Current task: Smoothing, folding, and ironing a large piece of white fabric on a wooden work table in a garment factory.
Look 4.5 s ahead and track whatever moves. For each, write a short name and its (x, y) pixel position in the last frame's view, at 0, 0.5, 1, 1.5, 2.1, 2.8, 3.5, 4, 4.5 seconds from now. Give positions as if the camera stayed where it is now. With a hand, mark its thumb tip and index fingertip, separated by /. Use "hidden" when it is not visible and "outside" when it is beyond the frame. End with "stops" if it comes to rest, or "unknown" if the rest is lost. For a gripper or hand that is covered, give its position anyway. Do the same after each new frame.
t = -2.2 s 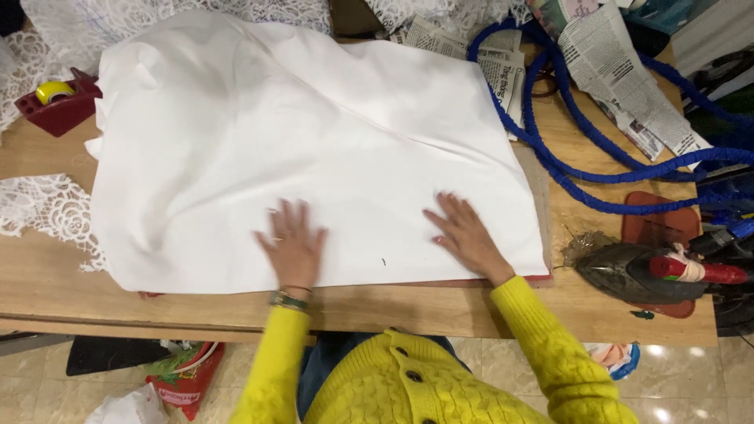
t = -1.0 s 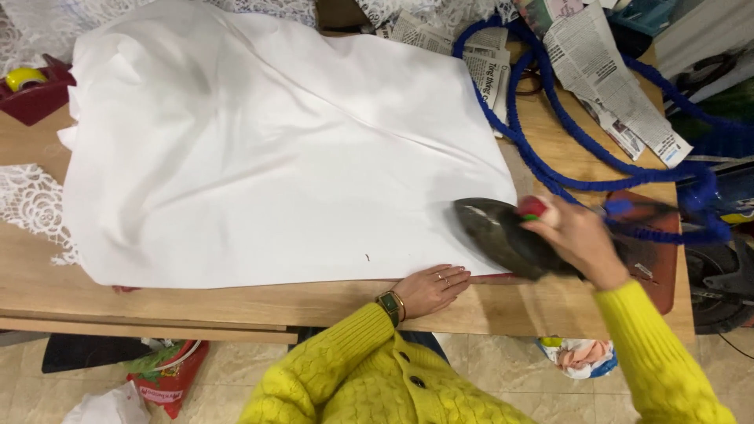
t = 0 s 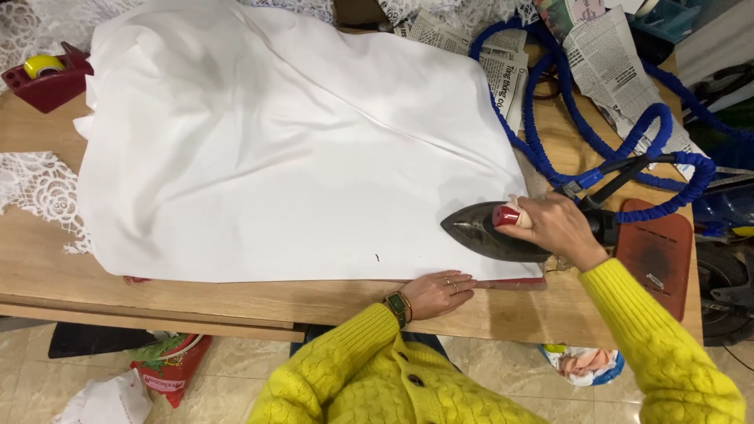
large white fabric: (300, 153) (300, 153) (300, 153) (300, 153) (300, 153) (300, 153) (300, 153) (308, 154) (324, 149)
steam iron with red handle: (518, 230) (397, 226) (272, 237) (402, 227) (514, 230) (656, 283) (634, 271) (620, 277) (620, 277)
left hand: (464, 300)/(472, 291) (401, 296)/(405, 289) (210, 238)/(203, 219) (202, 237)/(200, 218) (204, 237)/(199, 218) (203, 237)/(198, 220) (156, 256)/(113, 264) (137, 261)/(138, 265) (216, 262)/(222, 268)
right hand: (497, 230)/(517, 206) (379, 230)/(398, 199) (251, 238)/(268, 195) (386, 227)/(401, 195) (501, 246)/(518, 212) (664, 274)/(662, 267) (585, 281)/(632, 243) (300, 299)/(286, 299) (288, 237)/(258, 255)

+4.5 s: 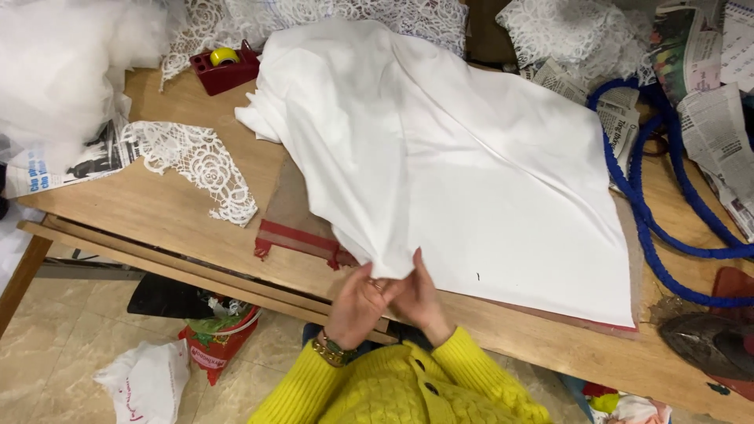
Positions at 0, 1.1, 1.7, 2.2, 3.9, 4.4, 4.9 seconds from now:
large white fabric: (442, 171) (485, 209) (480, 206) (470, 210) (469, 212) (510, 63) (472, 85)
left hand: (371, 254)/(376, 261) (345, 231)/(336, 218) (347, 197)/(344, 175) (345, 229)/(336, 228) (269, 242)/(274, 232) (158, 7)/(178, 13) (239, 70)/(237, 58)
right hand: (423, 244)/(386, 255) outside outside/(746, 286) (744, 308)/(730, 288) unknown

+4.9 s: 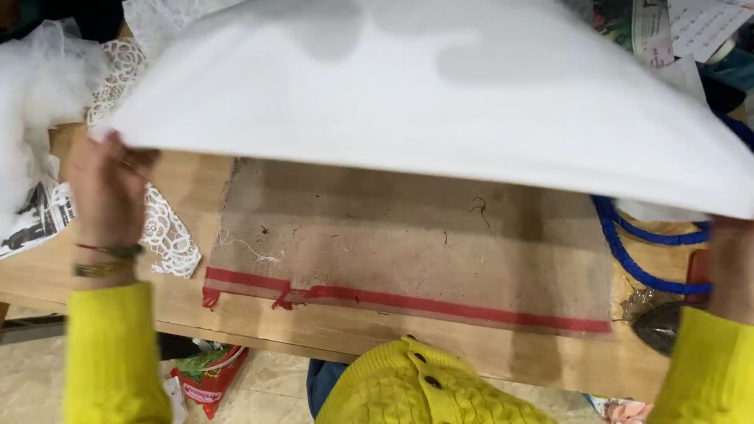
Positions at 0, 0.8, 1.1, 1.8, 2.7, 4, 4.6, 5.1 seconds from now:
large white fabric: (412, 94) (437, 159) (437, 170) (434, 173) (429, 172) (433, 160) (431, 160) (427, 166)
left hand: (122, 134)/(122, 119) (227, 241)/(225, 252) (227, 260)/(218, 265) (240, 205)/(229, 206) (231, 192)/(228, 192) (254, 172)/(228, 157) (317, 258)/(305, 232) (423, 281)/(419, 250)
right hand: (734, 185)/(740, 154) (605, 263)/(592, 272) (601, 287)/(601, 294) (519, 196)/(528, 193) (520, 187)/(526, 186) (537, 165)/(548, 154) (557, 250)/(568, 232) (441, 265)/(439, 238)

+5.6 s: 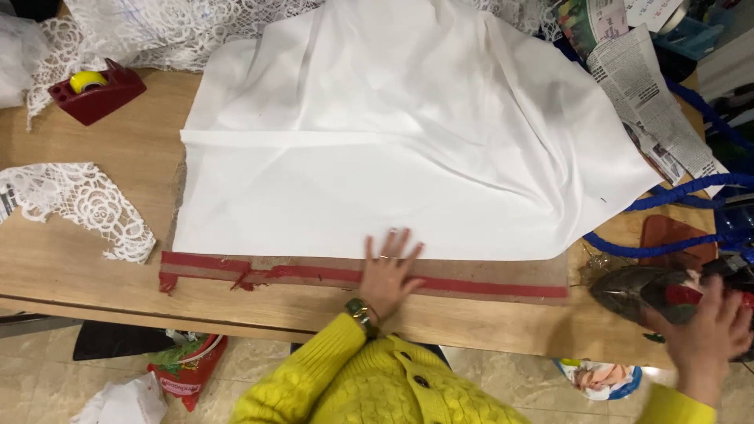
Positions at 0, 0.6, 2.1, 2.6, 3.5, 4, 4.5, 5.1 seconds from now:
steam iron with red handle: (654, 297) (637, 300) (456, 220) (495, 228) (306, 232) (254, 232) (250, 229) (194, 234)
left hand: (428, 280)/(423, 242) (313, 224)/(301, 196) (270, 219)/(257, 195) (269, 220)/(256, 198) (193, 218)/(178, 196) (209, 177)/(191, 167) (181, 173)/(174, 172) (132, 221)/(129, 217)
right hand: (645, 309)/(722, 279) (673, 299)/(662, 275) (447, 216)/(469, 194) (486, 237)/(504, 213) (296, 231)/(316, 199) (251, 233)/(269, 198) (251, 234)/(273, 203) (186, 239)/(205, 194)

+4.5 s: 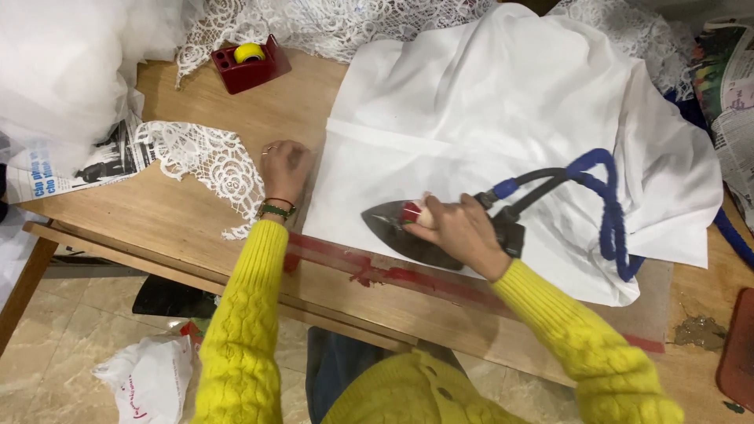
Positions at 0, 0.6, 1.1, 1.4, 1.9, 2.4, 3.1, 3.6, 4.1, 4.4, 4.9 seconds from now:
large white fabric: (507, 141) (507, 141) (507, 141) (507, 141) (507, 141) (500, 150) (452, 225) (470, 169) (495, 104) (482, 150) (458, 171)
steam iron with red handle: (430, 231) (375, 237) (582, 318) (723, 362) outside outside stops
left hand: (309, 154)/(303, 152) (277, 194)/(276, 190) (371, 250)/(365, 238) (465, 275)/(470, 261) (474, 276)/(497, 262) (438, 267)/(444, 261) (203, 285)/(216, 292) (273, 140)/(277, 123) (136, 183)/(99, 150) (215, 178)/(213, 184) (264, 236)/(279, 229)
right hand: (405, 232)/(425, 205) (346, 225)/(362, 184) (521, 309)/(524, 296) (687, 355)/(672, 346) outside (638, 266)/(652, 228) (665, 363)/(658, 352) outside outside outside (697, 282)/(686, 269)

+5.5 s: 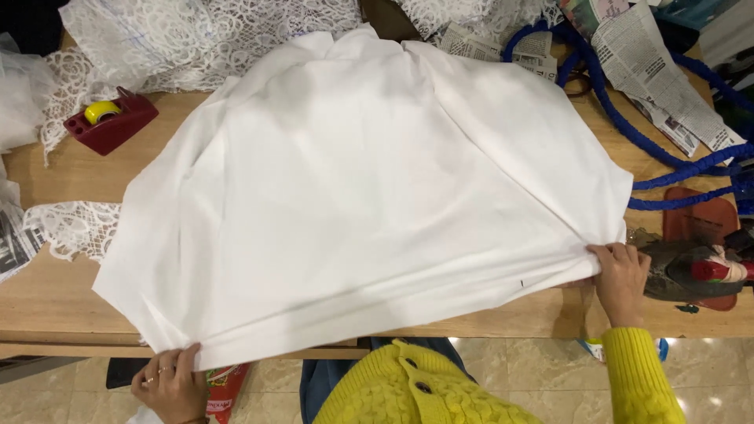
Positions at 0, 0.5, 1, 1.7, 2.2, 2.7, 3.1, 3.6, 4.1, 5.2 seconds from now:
large white fabric: (365, 194) (364, 206) (363, 206) (361, 204) (360, 210) (360, 216) (355, 216) (357, 215) (362, 220) (362, 220)
steam iron with red handle: (689, 273) (689, 273) (689, 273) (689, 273) (689, 273) (689, 273) (689, 273) (689, 273) (689, 273) (657, 313)
left hand: (187, 348)/(197, 347) (293, 305)/(285, 283) (305, 218)/(281, 195) (336, 270)/(326, 249) (210, 344)/(209, 371) (199, 385)/(195, 393) (200, 367)/(178, 383) (355, 221)/(341, 194) (348, 221)/(332, 195) (351, 223)/(334, 196)
right hand: (606, 260)/(593, 248) (516, 251)/(519, 220) (489, 182)/(497, 159) (488, 235)/(500, 211) (557, 284)/(568, 293) (573, 313)/(576, 325) (568, 297)/(586, 283) (425, 215)/(425, 186) (529, 210)/(541, 181) (662, 280)/(661, 271)

